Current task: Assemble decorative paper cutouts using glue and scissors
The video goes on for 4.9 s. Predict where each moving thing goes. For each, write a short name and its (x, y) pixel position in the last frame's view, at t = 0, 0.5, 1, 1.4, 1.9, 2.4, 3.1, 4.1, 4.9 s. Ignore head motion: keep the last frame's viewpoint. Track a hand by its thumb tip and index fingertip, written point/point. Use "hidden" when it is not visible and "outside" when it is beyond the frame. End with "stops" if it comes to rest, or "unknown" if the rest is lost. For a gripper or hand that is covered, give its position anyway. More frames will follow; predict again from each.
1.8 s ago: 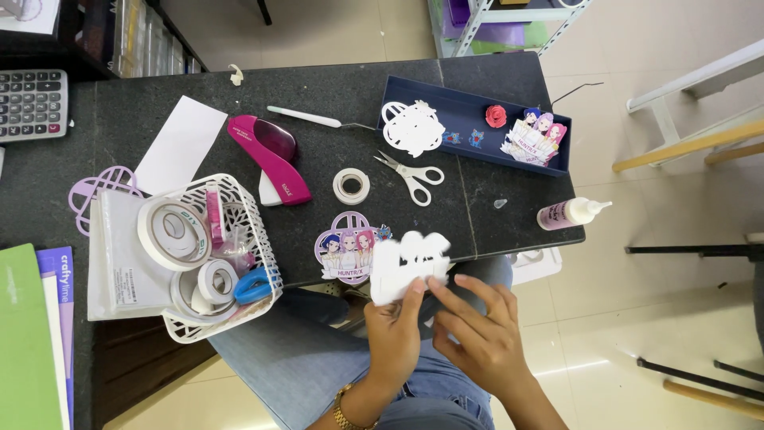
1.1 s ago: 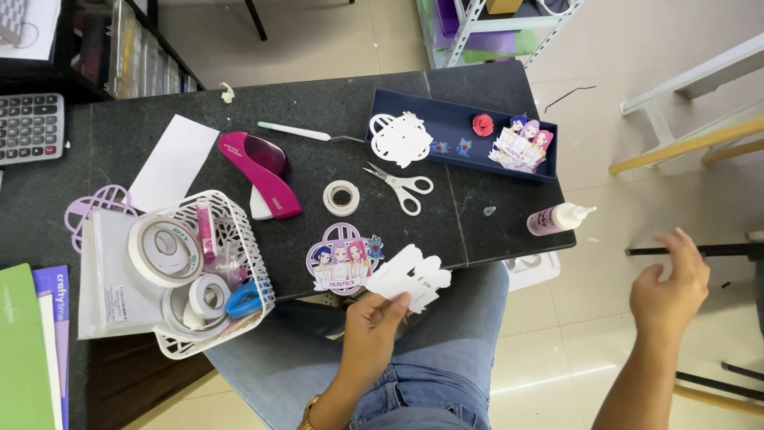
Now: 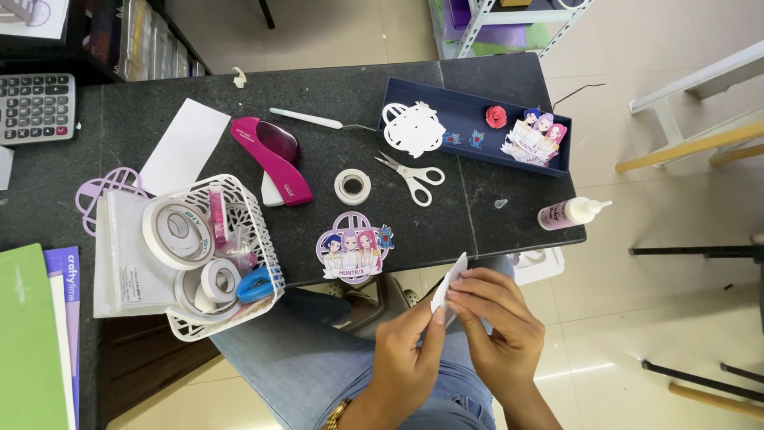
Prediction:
printed HUNTR/X character cutout with white back: (449, 283) (451, 281) (448, 278) (446, 277) (448, 274) (458, 280) (442, 272) (487, 313) (491, 304)
left hand: (439, 312)/(449, 317) (440, 315)/(450, 277) (439, 315)/(443, 280) (438, 313)/(441, 278) (437, 305)/(444, 268) (439, 299)/(453, 267) (412, 266)/(429, 258) (451, 299)/(475, 294) (430, 310)/(428, 284)
right hand: (452, 302)/(448, 296) (452, 303)/(449, 297) (450, 302)/(447, 300) (450, 299)/(445, 297) (450, 294)/(446, 289) (465, 277)/(465, 280) (658, 273)/(692, 273) (471, 355)/(529, 298) (458, 323)/(511, 259)

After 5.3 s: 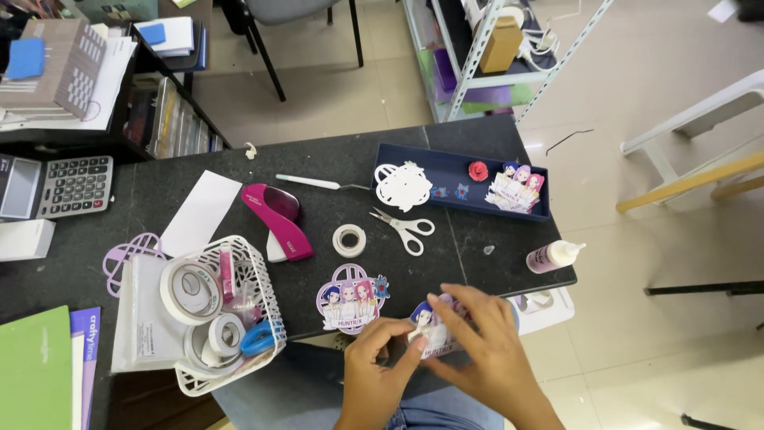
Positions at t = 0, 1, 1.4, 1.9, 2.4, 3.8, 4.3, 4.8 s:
printed HUNTR/X character cutout with white back: (437, 326) (388, 326) (394, 316) (357, 301) (351, 299) stops
left hand: (422, 340)/(419, 335) (362, 335)/(356, 325) (326, 321)/(321, 295) (329, 321)/(329, 300) (340, 330)/(329, 302) (338, 322)/(330, 302) stops
right hand: (422, 351)/(430, 301) (392, 355)/(386, 316) (401, 347)/(398, 306) (368, 325)/(357, 295) (369, 323)/(358, 292) (367, 320)/(356, 291) stops

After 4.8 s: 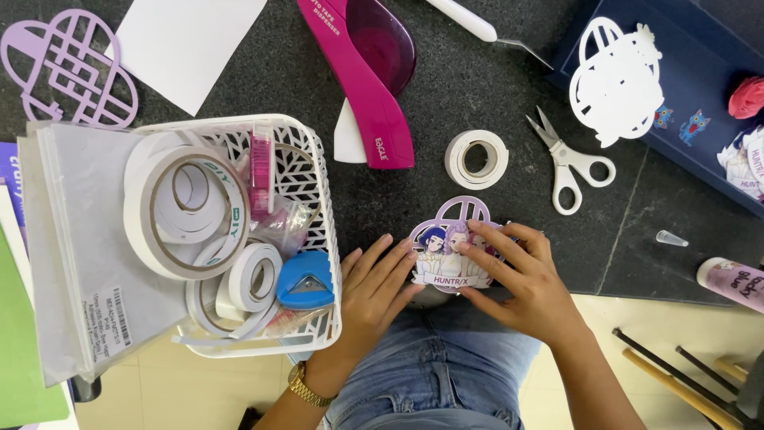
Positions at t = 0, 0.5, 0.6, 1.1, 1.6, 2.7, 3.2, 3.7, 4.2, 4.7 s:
printed HUNTR/X character cutout with white back: (451, 258) (455, 258) (455, 256) (456, 255) (454, 254) (452, 249) (448, 245) (448, 245) (448, 245) (466, 266)
purple lattice topper base with characters and blue cat: (457, 239) (457, 239) (457, 239) (457, 239) (457, 239) (457, 239) (457, 239) (457, 239) (457, 239) (460, 266)
left hand: (419, 285)/(416, 254) (424, 287)/(418, 252) (424, 286)/(419, 252) (424, 284)/(419, 252) (424, 284)/(420, 252) (433, 313)/(441, 273) (430, 311)/(423, 258) (436, 306)/(424, 256) (433, 306)/(426, 263) (448, 369)/(438, 339)
right hand: (460, 285)/(461, 247) (480, 286)/(507, 233) (480, 286)/(506, 233) (480, 283)/(498, 233) (479, 282)/(482, 251) (475, 292)/(482, 255) (485, 314)/(495, 291) (453, 302)/(471, 269) (462, 313)/(487, 282) (471, 295)/(467, 274)

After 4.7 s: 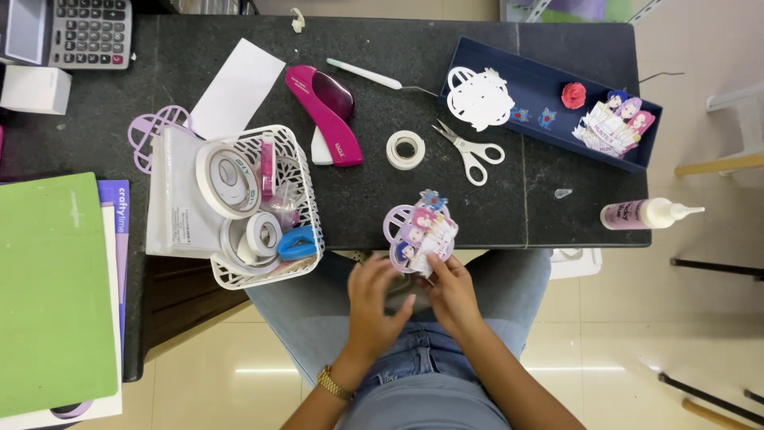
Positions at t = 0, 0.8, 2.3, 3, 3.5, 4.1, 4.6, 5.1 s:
printed HUNTR/X character cutout with white back: (426, 240) (524, 323) (485, 286) (467, 249) (468, 277) (455, 264) (458, 280) (475, 250)
purple lattice topper base with characters and blue cat: (418, 234) (525, 344) (492, 275) (473, 235) (472, 264) (468, 263) (472, 277) (485, 236)
left hand: (411, 296)/(397, 268) (471, 332)/(473, 318) (460, 310)/(449, 297) (446, 284)/(434, 254) (455, 250)/(464, 222) (462, 213)/(477, 208) (485, 227)/(495, 221) (491, 197)/(499, 187)
right hand: (430, 256)/(427, 244) (533, 320)/(520, 316) (515, 296)/(501, 279) (497, 259)/(495, 255) (497, 291)/(504, 273) (549, 346)/(527, 296) (496, 337)/(480, 298) (471, 299)/(469, 280)

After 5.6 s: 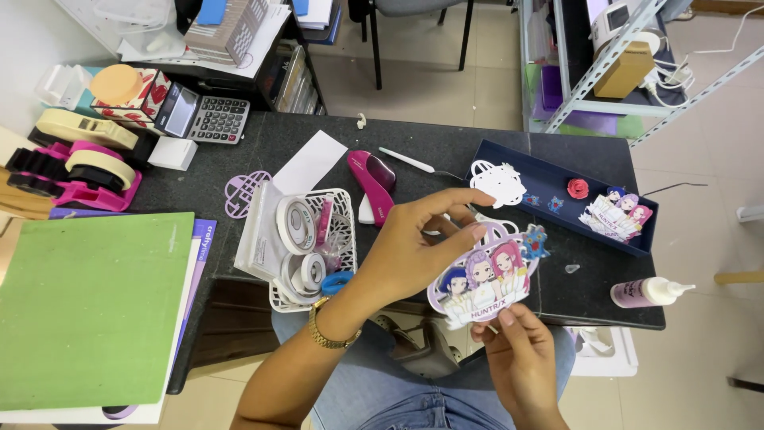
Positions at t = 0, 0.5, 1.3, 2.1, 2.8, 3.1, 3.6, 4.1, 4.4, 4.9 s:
printed HUNTR/X character cutout with white back: (485, 285) (486, 291) (479, 304) (473, 306) (440, 315) (443, 322) (478, 291) (556, 273) (565, 200) (494, 170)
purple lattice topper base with characters and blue cat: (485, 270) (480, 285) (477, 297) (469, 300) (432, 308) (434, 314) (469, 281) (553, 261) (562, 191) (488, 165)
white lattice backing cutout: (497, 183) (497, 183) (497, 183) (497, 183) (497, 183) (497, 183) (497, 183) (499, 185) (464, 196) (439, 282)
left hand: (481, 232)/(493, 207) (474, 235)/(494, 231) (477, 254)/(496, 236) (462, 243)/(489, 228) (423, 243)/(435, 242) (423, 263)/(436, 265) (437, 224)/(458, 207) (487, 195)/(468, 170) (449, 215)/(427, 187) (421, 299)/(398, 268)
right hand: (505, 314)/(494, 319) (496, 309)/(480, 299) (475, 316)/(480, 336) (475, 324)/(465, 327) (447, 326)/(431, 310) (443, 324)/(430, 313) (501, 315)/(494, 310) (566, 303)/(560, 307) (570, 230)/(568, 231) (508, 185)/(510, 187)

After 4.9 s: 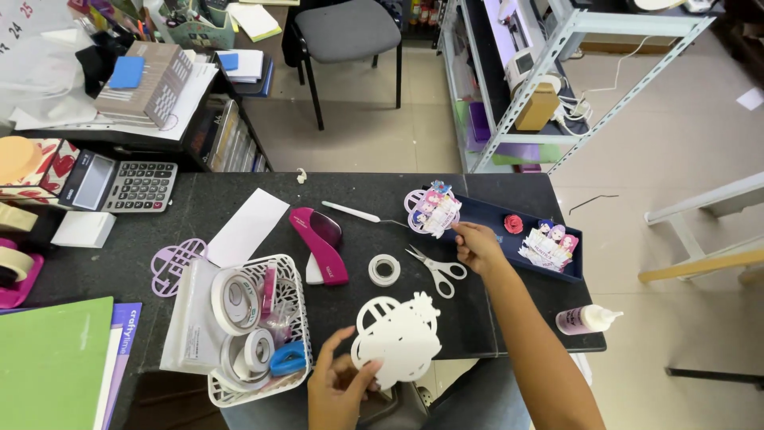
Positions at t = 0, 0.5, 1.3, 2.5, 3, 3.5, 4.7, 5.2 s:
white lattice backing cutout: (396, 339) (403, 338) (412, 315) (404, 324) (416, 335) (319, 331) (441, 331) (447, 336)
small white scissors: (437, 269) (437, 269) (437, 269) (437, 269) (437, 269) (437, 279) (440, 415) (439, 417)
left hand: (379, 362)/(353, 329) (381, 358)/(368, 333) (399, 341)/(388, 310) (391, 337)/(379, 314) (383, 351)/(377, 341) (313, 368)/(289, 345) (399, 378)/(391, 348) (400, 377)/(400, 356)
right hand: (452, 225)/(454, 226) (461, 272)/(447, 272) (449, 337)/(449, 322) (471, 314)/(466, 311) (496, 346)/(500, 337) (434, 293)/(440, 275) outside/(441, 416) outside/(440, 420)

